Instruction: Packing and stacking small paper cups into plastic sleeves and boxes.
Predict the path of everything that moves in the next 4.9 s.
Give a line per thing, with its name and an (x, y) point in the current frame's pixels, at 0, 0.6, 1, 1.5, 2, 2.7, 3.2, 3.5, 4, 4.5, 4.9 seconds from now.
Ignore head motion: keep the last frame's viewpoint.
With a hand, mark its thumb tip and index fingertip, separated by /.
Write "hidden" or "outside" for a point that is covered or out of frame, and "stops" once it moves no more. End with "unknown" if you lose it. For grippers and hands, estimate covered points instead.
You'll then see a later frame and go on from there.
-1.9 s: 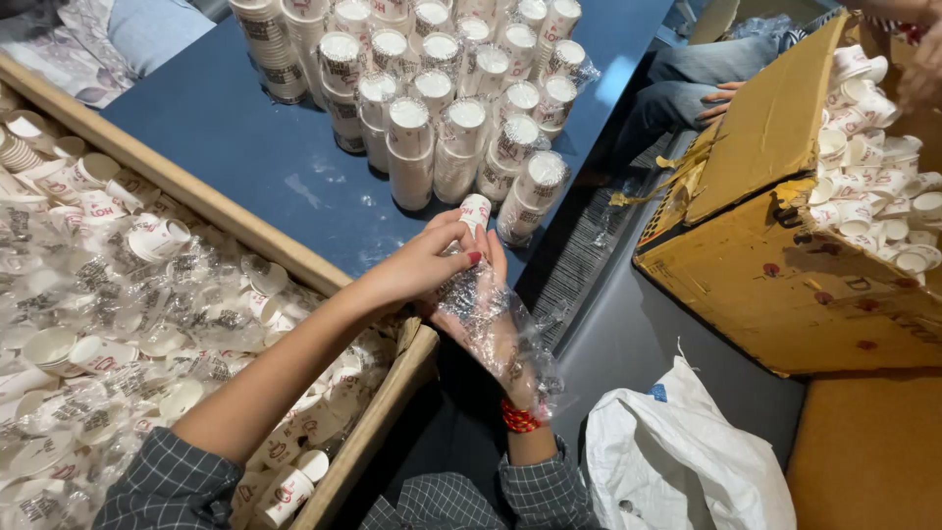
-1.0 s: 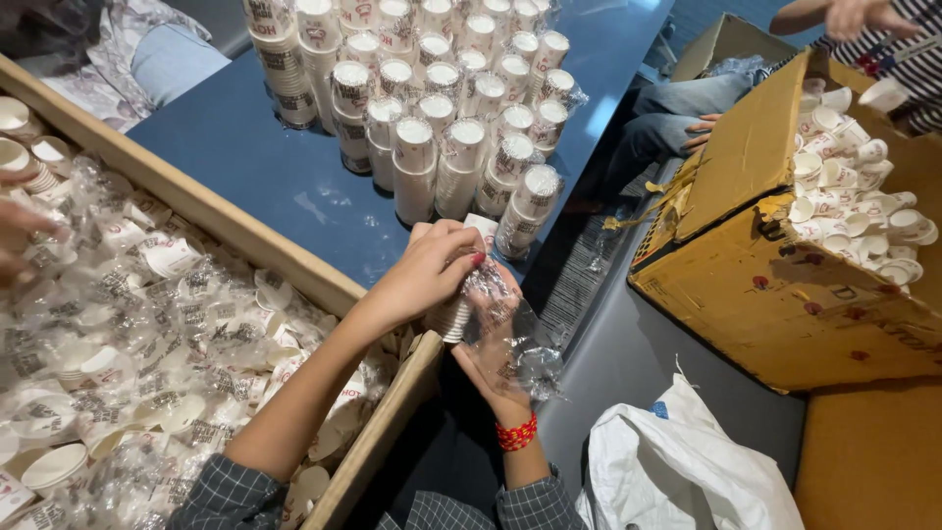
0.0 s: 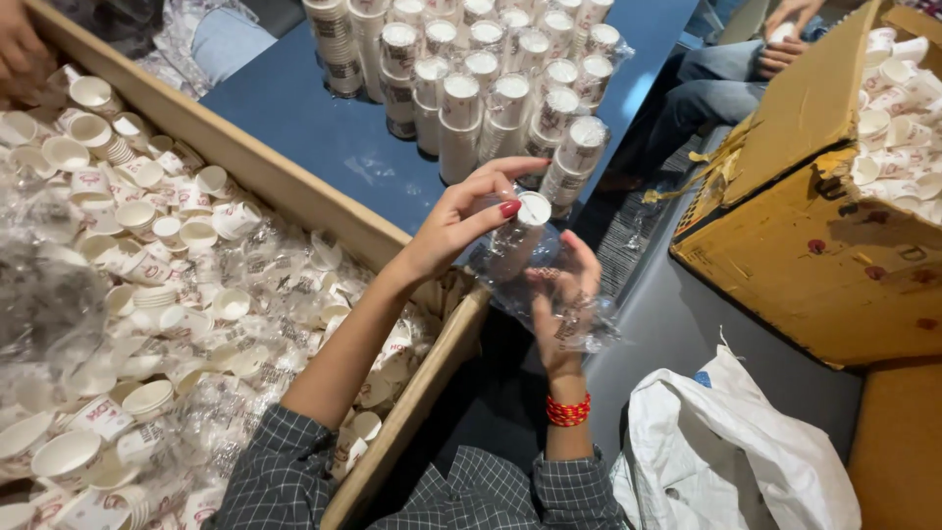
tall stack of paper cups: (517, 236) (517, 236) (517, 236) (517, 236) (521, 233) (584, 372) (494, 438) outside outside (454, 509) (475, 492)
clear printed plastic sleeve: (542, 291) (606, 424) (666, 302) (545, 199) (552, 202) (664, 340) (566, 388) (600, 468) (519, 408) (525, 425) (538, 413)
left hand: (510, 212)/(516, 222) (582, 359)/(584, 355) (553, 218)/(546, 226) (490, 217)/(491, 203) (501, 226)/(498, 221) (553, 273)/(544, 273) (487, 278)/(478, 271) (516, 329)/(512, 323) (512, 398)/(504, 378) (363, 273)/(333, 232) (330, 286)/(330, 264)
right hand: (530, 279)/(535, 273) (627, 342)/(616, 353) (581, 285)/(608, 256) (543, 225)/(544, 222) (539, 248)/(546, 223) (621, 306)/(602, 285) (589, 298)/(569, 298) (586, 320)/(572, 332) (558, 373)/(595, 363) (534, 357)/(547, 354) (560, 343)/(576, 356)

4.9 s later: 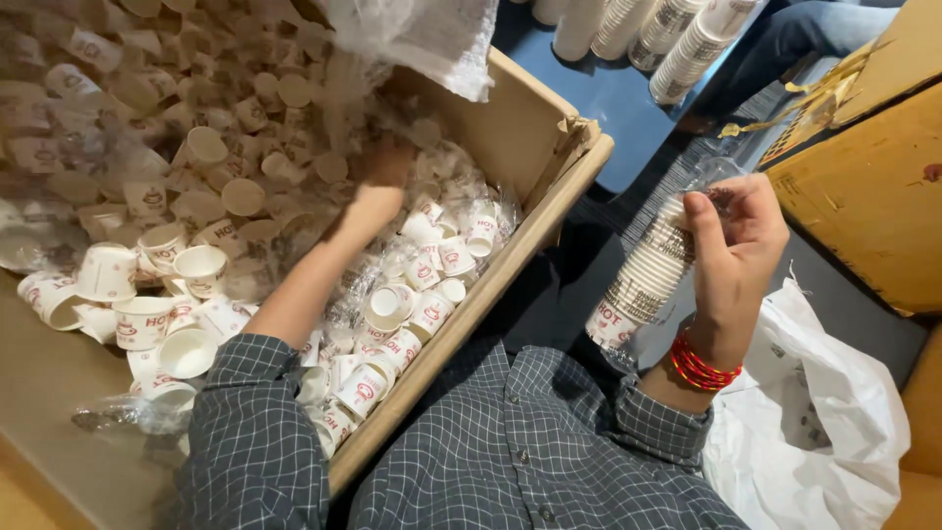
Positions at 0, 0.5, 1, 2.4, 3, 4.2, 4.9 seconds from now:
tall stack of paper cups: (646, 274) (681, 274) (663, 263) (698, 259) (688, 265) (720, 254) (636, 270)
bunch of empty plastic sleeves: hidden hidden hidden (391, 215) (357, 140) (387, 128) (368, 272)
left hand: (401, 166)/(404, 143) (451, 188)/(459, 156) (435, 205)/(442, 163) (419, 179)/(423, 139) (349, 67)/(328, 41) (369, 55)/(357, 30) (421, 224)/(424, 218)
right hand: (694, 192)/(708, 207) (702, 198)/(713, 204) (703, 191)/(717, 205) (714, 196)/(728, 211) (707, 197)/(721, 209) (696, 201)/(715, 205) (705, 193)/(730, 204)

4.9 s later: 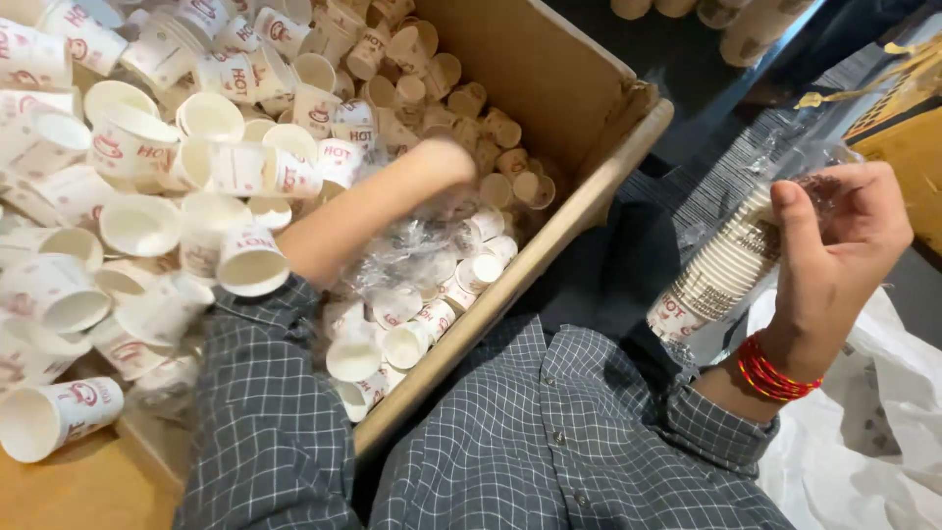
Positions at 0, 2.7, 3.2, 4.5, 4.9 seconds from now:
tall stack of paper cups: (721, 268) (721, 261) (741, 261) (726, 277) (669, 262)
clear printed plastic sleeve: (732, 258) (730, 253) (748, 255) (738, 268) (686, 254)
bunch of empty plastic sleeves: (405, 247) (345, 109) stops
left hand: (460, 202)/(464, 195) (451, 93)/(423, 5) (444, 220)/(445, 208) (396, 97)/outside (671, 335)/(697, 184)
right hand: (785, 181)/(815, 194) (784, 201)/(802, 205) (831, 195)/(821, 189) (794, 200)/(830, 212) (758, 234)/(757, 232)

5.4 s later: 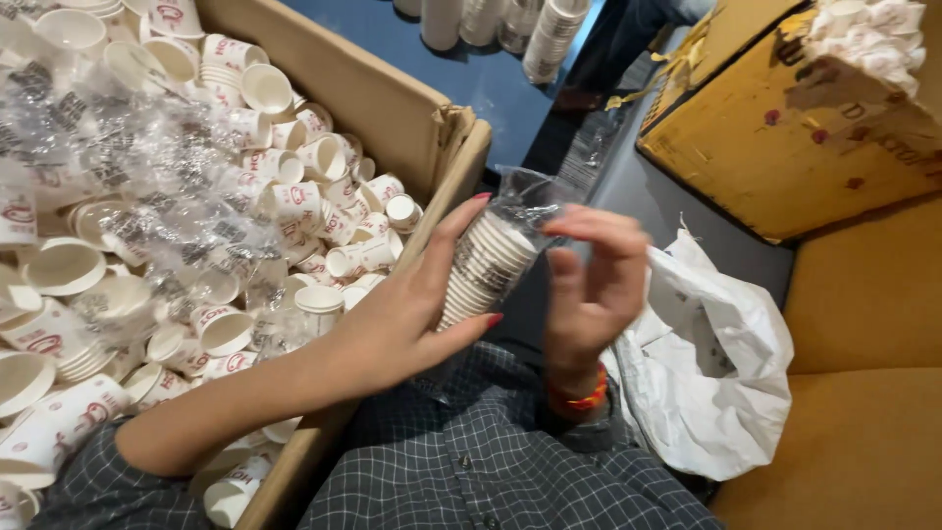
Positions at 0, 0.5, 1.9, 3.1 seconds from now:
tall stack of paper cups: (478, 280) (463, 302) (530, 89) (474, 27)
clear printed plastic sleeve: (489, 265) (461, 307) (536, 85) (476, 19)
left hand: (490, 325)/(482, 198) (477, 333)/(472, 213) (456, 423)/(453, 378) (359, 473)/(353, 472)
right hand: (558, 246)/(572, 234) (506, 239)/(494, 234) (487, 136)/(515, 116) (495, 103)/(502, 83)

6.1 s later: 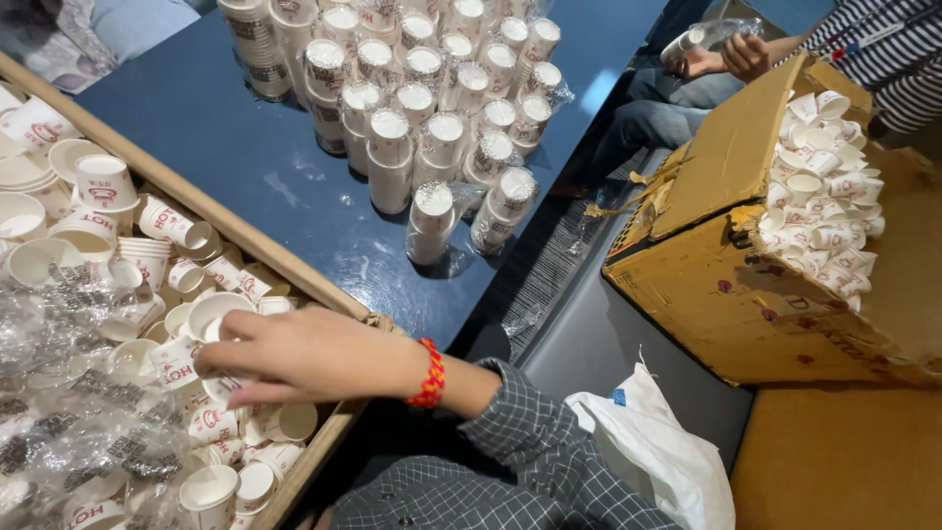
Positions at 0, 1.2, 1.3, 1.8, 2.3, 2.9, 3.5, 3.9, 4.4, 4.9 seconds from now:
small white paper cup with red print: (224, 386) (453, 395) (441, 401) (435, 307) (370, 443) outside outside outside outside (362, 379)
small white paper cup with red print: (221, 321) (463, 430) (464, 421) (508, 392) (451, 320) (214, 526) (154, 529) (154, 520) outside (397, 356)
left hand: outside/(361, 510) (457, 482)/(440, 377) (412, 442)/(446, 370) (443, 324)/(441, 290) (376, 501)/(338, 446) outside/(180, 452) outside/(120, 480) outside/(134, 486) outside (374, 390)/(429, 364)
right hand: (239, 414)/(211, 370) (494, 438)/(471, 402) (494, 431)/(471, 392) (499, 399)/(530, 370) (445, 320)/(466, 299) outside/(217, 480) (293, 387)/(295, 377) (324, 387)/(330, 378) (285, 394)/(289, 362) (292, 363)/(292, 314)

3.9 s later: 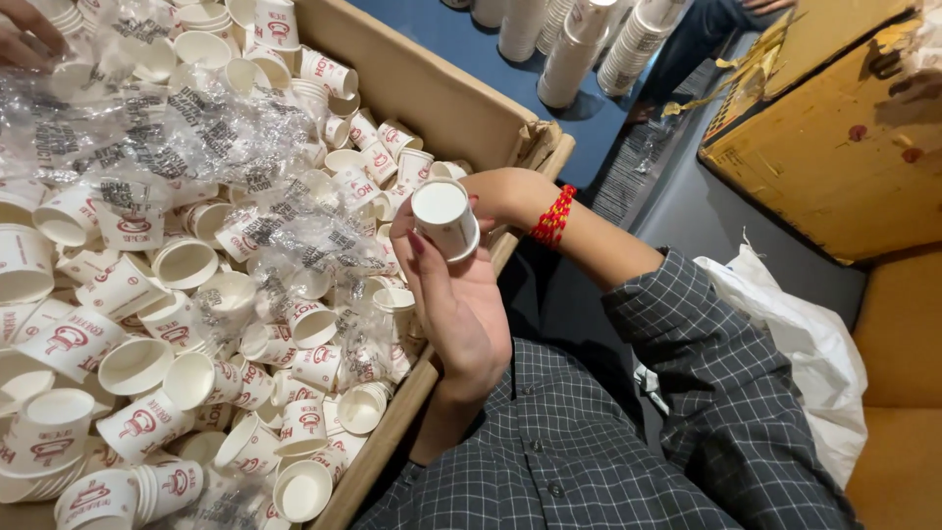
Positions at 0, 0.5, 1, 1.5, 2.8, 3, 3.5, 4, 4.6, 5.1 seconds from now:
small white paper cup with red print: (452, 231) (560, 205) outside (502, 26) (479, 128) (472, 125) hidden hidden hidden hidden
small white paper cup with red print: (445, 215) (556, 186) outside (516, 25) (489, 130) (481, 132) hidden hidden (468, 156) hidden
small white paper cup with red print: hidden hidden hidden hidden (538, 134) (546, 161) (520, 193) (504, 194) (502, 183) (520, 206)
small white paper cup with red print: hidden hidden hidden hidden (565, 209) (585, 223) (561, 245) (551, 228) (566, 198) (591, 180)
left hand: (414, 241)/(417, 195) (548, 225)/(524, 126) outside/(727, 20) outside/(505, 16) (479, 96)/(495, 117) (467, 81)/(485, 113) (499, 139)/(502, 164) (492, 150)/(511, 149) (493, 142)/(504, 148) (494, 159)/(522, 170)
right hand: (473, 229)/(475, 224) (447, 224)/(440, 206) (453, 196)/(455, 145) (456, 210)/(435, 158) (578, 157)/(568, 121) (600, 184)/(568, 122) (567, 186)/(519, 153) (527, 209)/(523, 177) (544, 202)/(545, 147) (568, 197)/(611, 168)

